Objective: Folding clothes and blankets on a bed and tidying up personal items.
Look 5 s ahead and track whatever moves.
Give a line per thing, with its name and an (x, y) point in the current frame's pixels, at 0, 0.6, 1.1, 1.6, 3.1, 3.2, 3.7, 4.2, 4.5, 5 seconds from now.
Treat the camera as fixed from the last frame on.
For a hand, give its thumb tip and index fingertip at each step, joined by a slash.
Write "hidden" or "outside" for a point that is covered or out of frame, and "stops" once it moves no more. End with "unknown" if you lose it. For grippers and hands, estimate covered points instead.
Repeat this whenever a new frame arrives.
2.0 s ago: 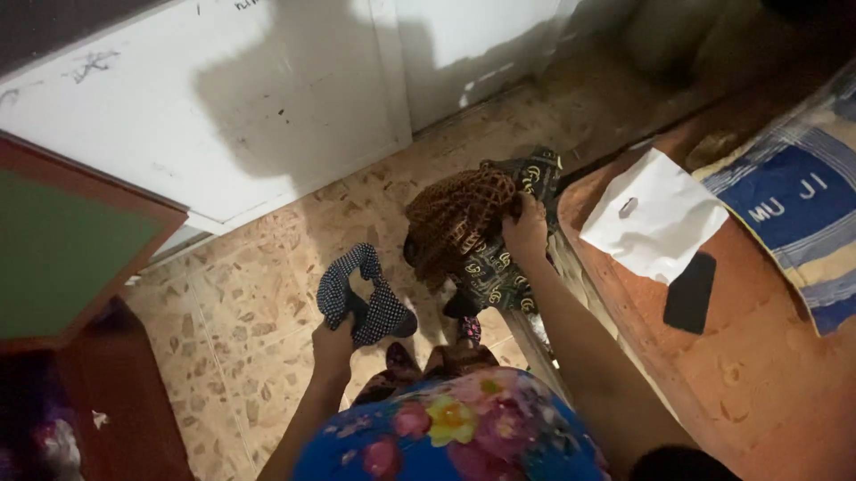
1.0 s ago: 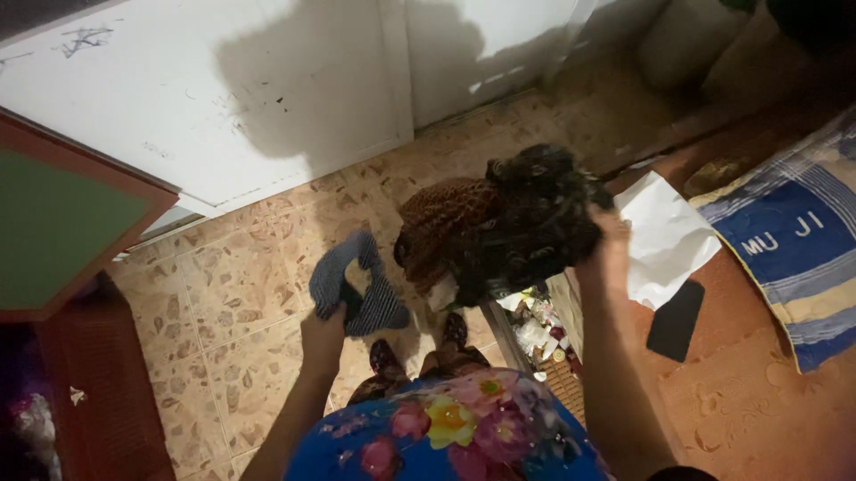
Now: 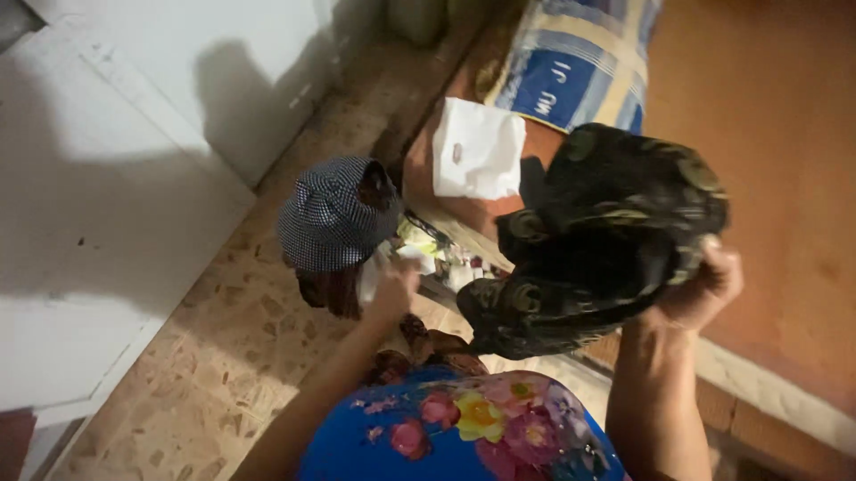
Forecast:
black jacket with gold Gucci print: (609, 240) (529, 198) (629, 279) (624, 286) (484, 324) (567, 329) (738, 303) outside outside (821, 345)
left hand: (410, 274)/(410, 256) (545, 200)/(533, 176) (637, 275)/(644, 240) (588, 297)/(572, 240) (423, 335)/(423, 280) (466, 353)/(447, 293) (616, 189)/(627, 158) (543, 443)/(660, 387) (786, 232)/(850, 262) unknown
right hand: (704, 250)/(688, 208) (550, 349)/(552, 312) (716, 348)/(846, 286) (827, 243)/(817, 218) (685, 226)/(680, 217) (694, 249)/(690, 241) outside outside outside unknown

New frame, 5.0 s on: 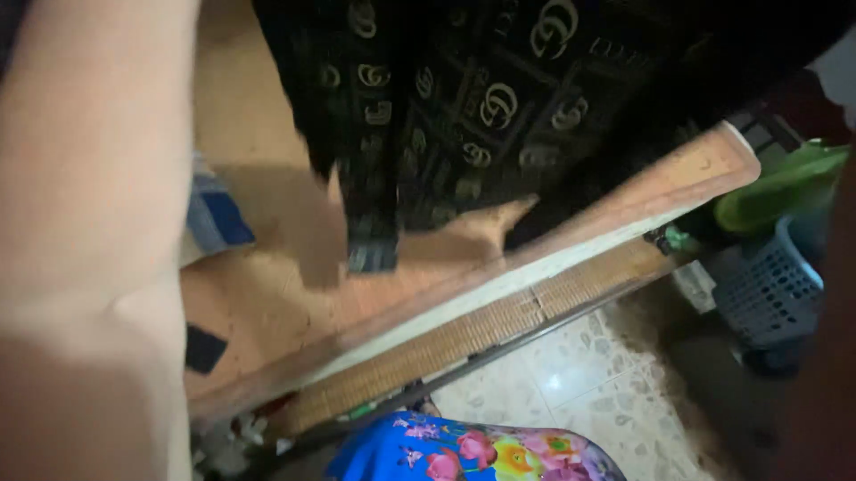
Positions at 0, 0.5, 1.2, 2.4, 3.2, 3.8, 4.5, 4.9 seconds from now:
black jacket with gold Gucci print: (436, 250) (450, 162) (431, 187) (419, 197) (409, 200) (416, 163) (397, 192) (400, 185)

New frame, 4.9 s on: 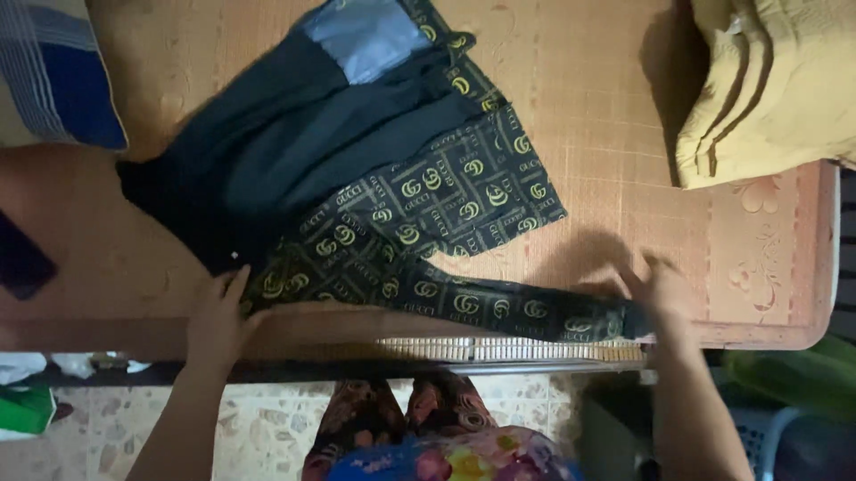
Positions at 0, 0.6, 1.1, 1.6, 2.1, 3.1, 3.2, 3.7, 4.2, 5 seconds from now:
black jacket with gold Gucci print: (368, 180) (356, 173) (335, 166) (324, 143) (310, 157) (298, 116) (319, 140) (344, 188) (345, 171) (341, 172)
left hand: (262, 312)/(245, 268) (273, 275)/(240, 241) (316, 247)/(302, 203) (219, 126)/(185, 96) (219, 130)/(191, 103) (101, 84)/(90, 64) (131, 121)/(123, 99) (219, 211)/(205, 199) (207, 266)/(198, 254) (192, 201)/(194, 190)
right hand: (600, 279)/(641, 258) (496, 188)/(517, 159) (461, 174)/(469, 142) (332, 54)/(338, 22) (355, 47)/(362, 26) outside outside (463, 141)/(454, 125) (388, 168)/(372, 139) (361, 196)/(354, 167)

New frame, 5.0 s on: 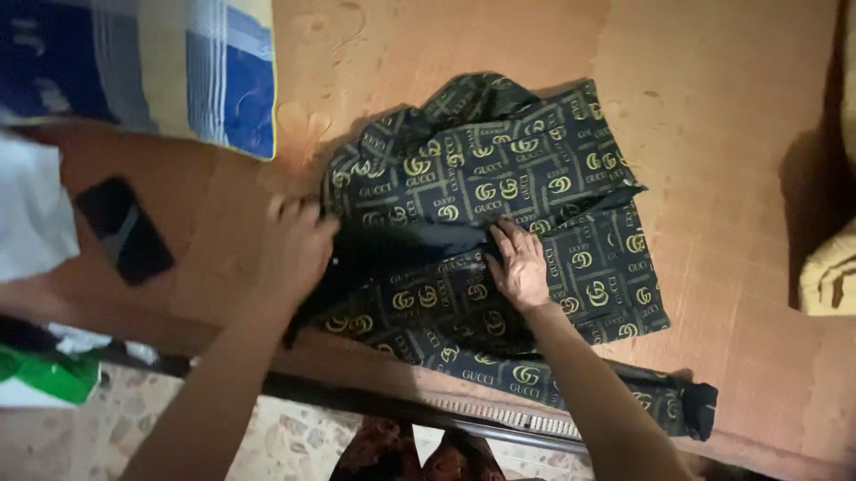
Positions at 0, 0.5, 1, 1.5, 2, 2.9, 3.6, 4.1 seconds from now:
black jacket with gold Gucci print: (481, 234) (471, 234) (455, 231) (453, 222) (469, 225) (465, 221) (458, 234) (452, 234)
left hand: (328, 238)/(331, 227) (406, 223)/(391, 187) (391, 224)/(372, 186) (393, 228)/(375, 190) (385, 225)/(366, 187) (378, 213)/(362, 180) stops
right hand: (487, 258)/(489, 227) (500, 191)/(519, 162) (506, 104)/(512, 92) outside (508, 139)/(531, 108) (524, 139)/(541, 105) (539, 160)/(537, 152) (538, 154)/(536, 159)

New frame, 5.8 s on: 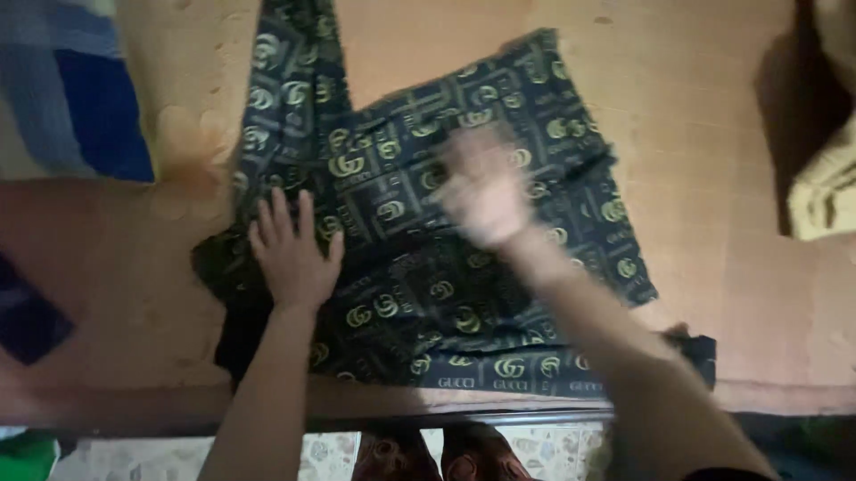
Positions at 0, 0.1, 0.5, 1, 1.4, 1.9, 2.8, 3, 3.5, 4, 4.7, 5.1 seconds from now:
black jacket with gold Gucci print: (435, 234) (440, 236) (426, 233) (450, 225) (448, 204) (450, 217) (465, 203) (455, 215) (466, 250) (443, 223) (457, 228) (426, 235)
left hand: (339, 233)/(306, 194) (338, 237)/(306, 197) (336, 245)/(308, 208) (346, 280)/(311, 246) (449, 348)/(442, 314) (432, 339)/(431, 339) (445, 352)/(443, 319) (440, 356)/(434, 318) (421, 351)/(429, 333) (419, 353)/(427, 340) (425, 355)/(429, 339) (448, 384)/(452, 352)
right hand: (498, 173)/(482, 146) (417, 245)/(414, 196) (558, 187)/(584, 155) (601, 200)/(616, 160) (629, 273)/(645, 261) (635, 288)/(645, 286) (650, 356)/(693, 335) (671, 406)/(671, 397) (816, 445)/(803, 394) (685, 357)/(690, 349) (747, 379)/(739, 359) unknown

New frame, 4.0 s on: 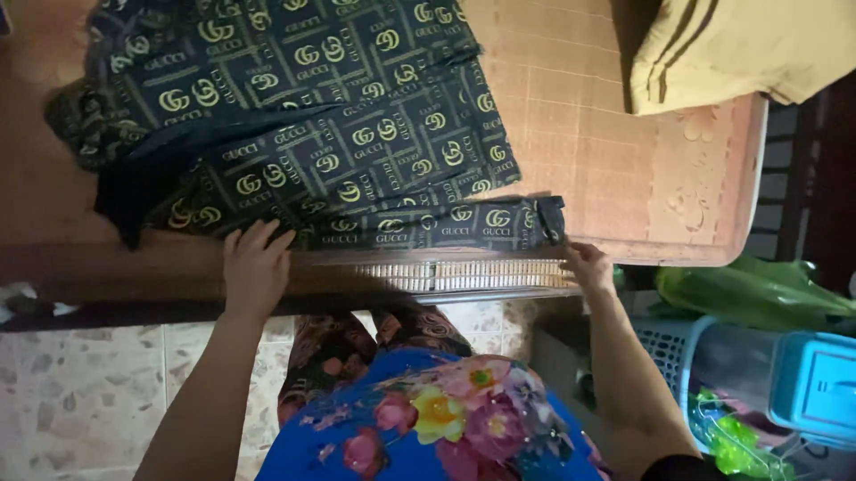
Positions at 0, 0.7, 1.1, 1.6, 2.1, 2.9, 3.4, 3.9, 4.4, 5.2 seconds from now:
black jacket with gold Gucci print: (308, 114) (309, 108) (271, 114) (205, 170) (201, 153) (170, 51) (181, 11) outside (287, 88) (282, 50)
left hand: (285, 248)/(292, 234) (287, 248)/(289, 229) (315, 276)/(315, 242) (281, 310)/(276, 319) (244, 321)/(242, 324) (121, 51)/(76, 0) (101, 32)/outside (111, 38)/outside (179, 59)/(152, 24) outside
right hand: (564, 250)/(571, 245) (596, 250)/(594, 235) unknown

